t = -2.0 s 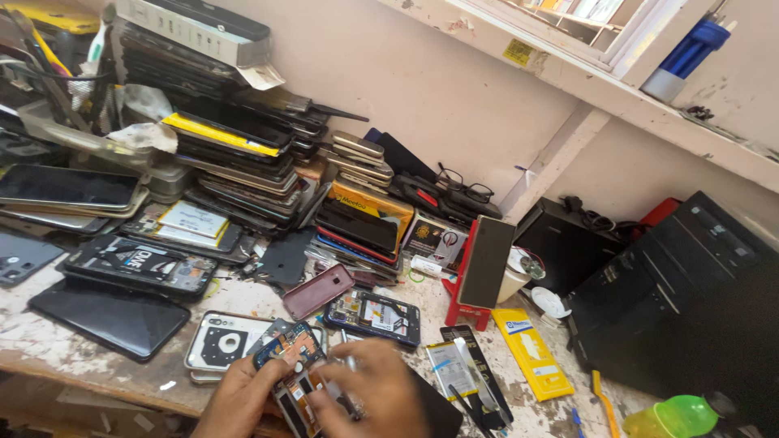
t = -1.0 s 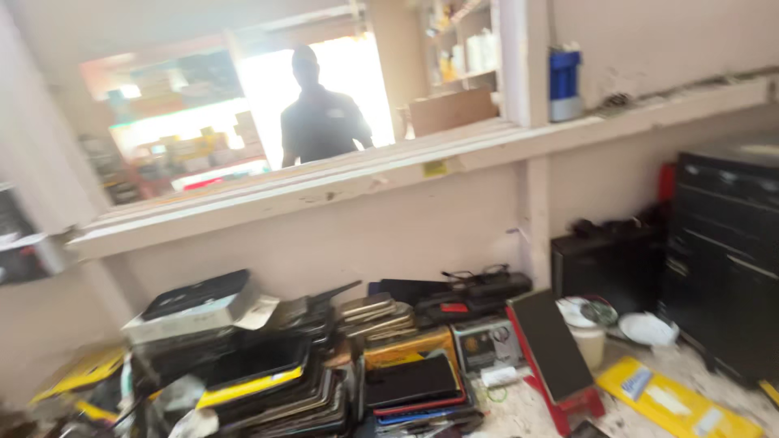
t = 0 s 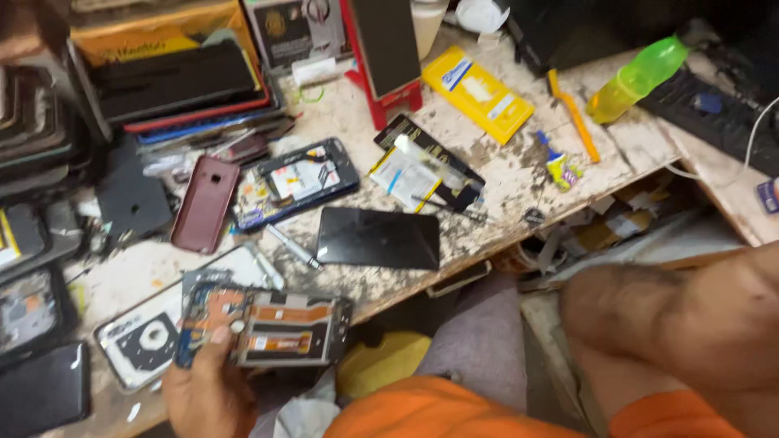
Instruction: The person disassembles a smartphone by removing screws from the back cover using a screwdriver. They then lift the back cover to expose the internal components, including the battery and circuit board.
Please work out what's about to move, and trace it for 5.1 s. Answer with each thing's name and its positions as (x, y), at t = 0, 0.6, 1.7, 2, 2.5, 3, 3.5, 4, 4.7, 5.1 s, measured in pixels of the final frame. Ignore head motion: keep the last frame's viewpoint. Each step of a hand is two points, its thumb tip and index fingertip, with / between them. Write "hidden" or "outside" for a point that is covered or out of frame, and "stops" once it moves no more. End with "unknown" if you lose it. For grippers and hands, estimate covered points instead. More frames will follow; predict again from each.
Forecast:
opened smartphone with exposed circuit board: (264, 327) (293, 311) (299, 331) (304, 327) (307, 338) (286, 328) (293, 324) (293, 324) (285, 320) (287, 321)
white phone battery with yellow edges: (405, 178) (405, 178) (405, 178) (405, 178) (405, 178) (405, 178) (394, 172) (408, 173) (363, 308) (326, 325)
left hand: (221, 333)/(222, 310) (264, 308)/(282, 295) (272, 322)/(293, 319) (273, 323)/(294, 313) (272, 324)/(287, 301) (250, 329)/(261, 317) (253, 331)/(268, 317) (252, 329)/(267, 316) (247, 317)/(267, 306) (250, 320)/(273, 307)
right hand: (456, 158)/(466, 138) (364, 342)/(346, 326) (340, 423)/(304, 344) (336, 418)/(299, 342) (335, 418)/(297, 345) (383, 235)/(386, 210) (400, 201)/(398, 191) (400, 197)/(419, 155) (367, 313)/(356, 267) (319, 336)/(313, 296)

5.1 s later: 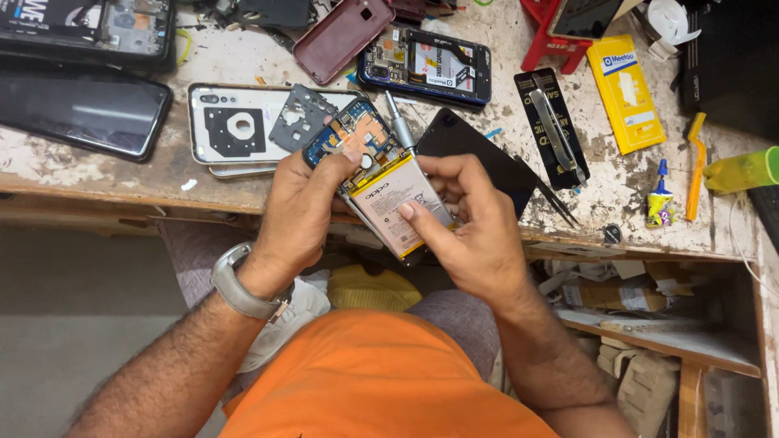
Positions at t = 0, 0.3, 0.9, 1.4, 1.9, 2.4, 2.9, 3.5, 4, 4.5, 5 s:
opened smartphone with exposed circuit board: (377, 179) (377, 180) (396, 175) (389, 198) (386, 200) (373, 225) (277, 223) (264, 223) (268, 225) (330, 223) (339, 228)
white phone battery with yellow edges: (402, 207) (395, 206) (412, 204) (394, 230) (389, 230) (373, 253) (286, 249) (271, 248) (274, 252) (332, 253) (339, 254)
black motherboard cover plate: (301, 118) (301, 118) (301, 118) (301, 118) (301, 118) (301, 118) (301, 118) (298, 105) (347, 74) (347, 187) (344, 175)
left hand: (347, 156)/(371, 159) (350, 160)/(372, 162) (377, 189)/(382, 147) (382, 216)/(393, 184) (376, 216)/(389, 188) (367, 240)/(373, 198) (279, 230)/(275, 186) (261, 230)/(257, 183) (262, 226)/(265, 183) (329, 226)/(338, 179) (320, 200)/(346, 190)
right hand: (407, 207)/(421, 167) (402, 207)/(419, 167) (426, 200)/(434, 161) (435, 178)/(434, 151) (419, 175)/(423, 156) (401, 210)/(407, 172) (331, 148)/(352, 109) (298, 147)/(305, 73) (330, 99)/(339, 51) (372, 185)/(351, 160) (363, 172)/(348, 136)

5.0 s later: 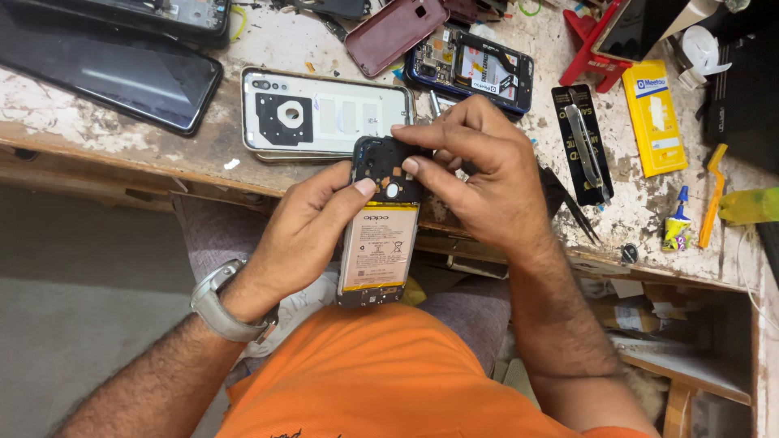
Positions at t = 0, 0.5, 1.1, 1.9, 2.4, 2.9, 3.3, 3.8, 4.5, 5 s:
opened smartphone with exposed circuit board: (381, 221) (379, 222) (375, 229) (381, 180) (380, 161) (397, 175) (398, 224) (391, 241) (329, 214) (302, 219)
white phone battery with yellow edges: (379, 247) (376, 249) (374, 253) (377, 190) (383, 180) (396, 192) (398, 251) (393, 268) (332, 245) (305, 248)
black motherboard cover plate: (389, 169) (391, 175) (382, 165) (390, 127) (389, 124) (414, 119) (411, 157) (394, 185) (326, 150) (300, 155)
silver precision screwdriver: (435, 105) (435, 105) (435, 105) (435, 105) (435, 105) (435, 105) (435, 105) (435, 105) (466, 132) (516, 112)
left hand: (366, 191)/(390, 184) (359, 186)/(389, 177) (362, 187)/(389, 171) (357, 152)/(355, 93) (379, 156)/(378, 76) (400, 175)/(403, 74) (402, 218)/(392, 125) (401, 236)/(381, 151) (334, 206)/(294, 127) (311, 206)/(277, 125)
right hand: (411, 168)/(405, 131) (426, 159)/(423, 148) (425, 158)/(426, 145) (437, 147)/(470, 111) (437, 136)/(474, 102) (460, 140)/(499, 111) (450, 185)/(480, 137) (424, 227)/(445, 175) (471, 154)/(492, 124) (509, 122)/(550, 72)

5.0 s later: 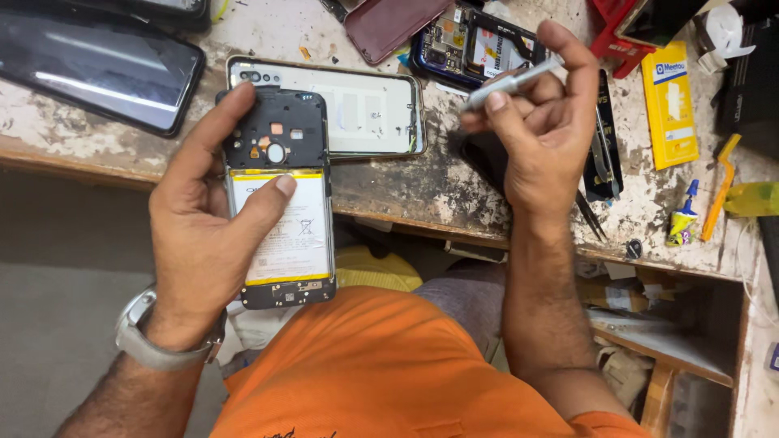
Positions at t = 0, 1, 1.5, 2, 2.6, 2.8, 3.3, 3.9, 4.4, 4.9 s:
opened smartphone with exposed circuit board: (279, 197) (311, 213) (315, 212) (326, 215) (330, 212) (332, 216) (331, 212) (344, 217) (342, 208) (350, 214)
white phone battery with yellow edges: (282, 227) (311, 240) (317, 237) (328, 241) (331, 238) (333, 241) (332, 239) (344, 243) (341, 236) (349, 241)
black motherboard cover plate: (274, 128) (314, 146) (318, 144) (326, 142) (332, 141) (333, 146) (333, 147) (348, 156) (347, 145) (356, 150)
silver precision screwdriver: (505, 85) (452, 97) (476, 131) (437, 172) (436, 190) (444, 195) (449, 201) hidden hidden hidden
left hand: (288, 183)/(248, 95) (329, 192)/(321, 126) (338, 190)/(340, 145) (350, 188)/(351, 160) (349, 181)/(346, 169) (352, 187)/(350, 163) (356, 197)/(354, 149) (365, 202)/(364, 159) (366, 202)/(367, 156) (371, 201)/(372, 155)
right hand: (498, 96)/(543, 42) (451, 99)/(478, 81) (472, 126)/(511, 114) (440, 168)/(478, 150) (437, 187)/(478, 175) (442, 190)/(489, 179) (448, 198)/(485, 183) (430, 218)/(423, 189) (437, 220)/(431, 189) (430, 219)/(439, 187)

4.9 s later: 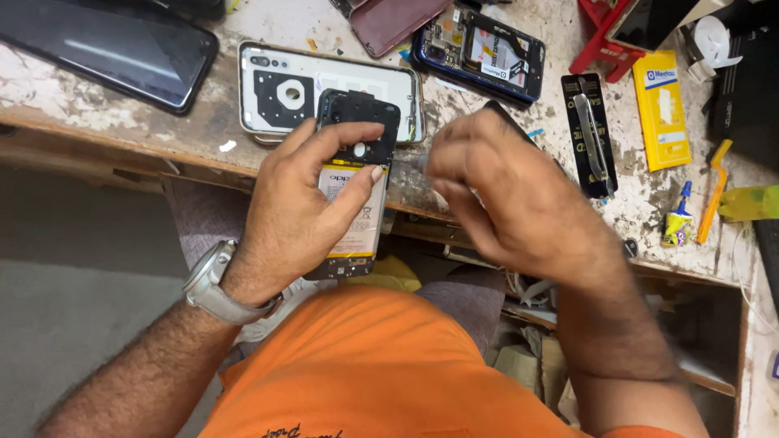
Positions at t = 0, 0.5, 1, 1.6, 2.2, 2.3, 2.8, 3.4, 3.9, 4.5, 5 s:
opened smartphone with exposed circuit board: (352, 186) (349, 189) (365, 210) (375, 222) (306, 172) (296, 165) (292, 163) (331, 177) (330, 171) (347, 182) (349, 184)
white phone battery with yellow edges: (351, 212) (348, 213) (363, 235) (371, 247) (310, 195) (303, 188) (296, 187) (332, 203) (332, 198) (344, 205) (347, 207)
black motherboard cover plate: (359, 127) (357, 130) (374, 153) (389, 170) (294, 102) (278, 96) (283, 92) (328, 107) (327, 100) (349, 116) (352, 122)
silver precision screwdriver: hidden (460, 161) (508, 134) (453, 138) (503, 117) (484, 98) (414, 115) (432, 139) (432, 144) (424, 158) (400, 164)
left hand: (372, 174)/(373, 132) (381, 177)/(381, 133) (379, 197)/(383, 154) (392, 215)/(399, 172) (325, 163)/(306, 104) (315, 164)/(293, 92) (312, 160)/(292, 96) (337, 151)/(347, 133) (338, 150)/(340, 144) (353, 180)/(303, 57) (359, 182)/(316, 66)
right hand: (426, 188)/(434, 152) (427, 179)/(438, 142) (495, 134)/(524, 75) (458, 164)/(403, 130) (545, 68)/(531, 55) (485, 93)/(514, 51) (414, 123)/(436, 81) (429, 144)/(469, 108) (429, 152)/(469, 122) (414, 168)/(450, 135) (387, 170)/(403, 138)

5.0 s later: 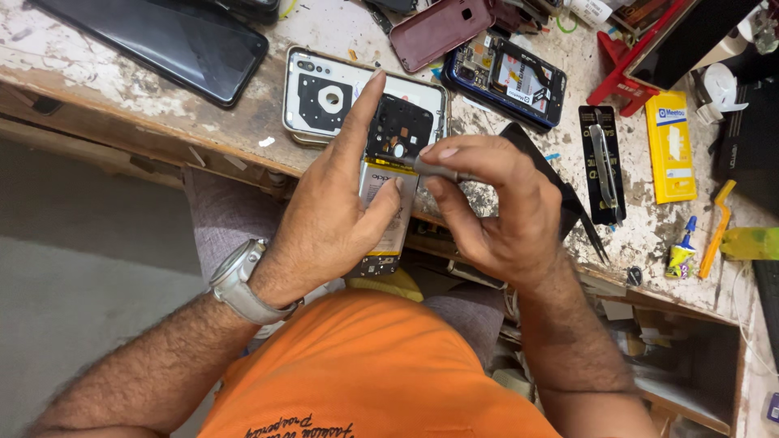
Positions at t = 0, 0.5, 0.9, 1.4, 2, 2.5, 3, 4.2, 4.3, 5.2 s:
opened smartphone with exposed circuit board: (388, 186) (397, 192) (394, 185) (401, 191) (393, 181) (409, 191) (304, 132) (344, 176) (348, 176) (382, 186)
white phone battery with yellow edges: (385, 208) (394, 214) (390, 207) (396, 211) (389, 204) (405, 213) hidden (343, 199) (348, 199) (378, 213)
black motherboard cover plate: (398, 128) (408, 135) (404, 127) (413, 132) (405, 121) (419, 135) hidden (345, 107) (351, 107) (393, 123)
silver precision screwdriver: (443, 170) (441, 159) (437, 157) (443, 160) (436, 154) (444, 161) (619, 161) (467, 136) (473, 132) (481, 179)
left hand: (395, 186)/(373, 74) (403, 190)/(382, 76) (400, 190)/(379, 77) (400, 187)/(381, 71) (398, 191)/(375, 74) (414, 184)/(393, 66) (280, 97)/(368, 48) (346, 160)/(320, 83) (353, 163)/(338, 96) (397, 172)/(398, 164)
right hand: (428, 176)/(451, 146) (426, 180)/(428, 139) (437, 177)/(436, 135) (431, 181)/(436, 150) (427, 180)/(440, 137) (423, 178)/(430, 144) (623, 159)/(657, 149) (461, 140)/(476, 121) (469, 139)/(487, 120) (471, 187)/(507, 174)

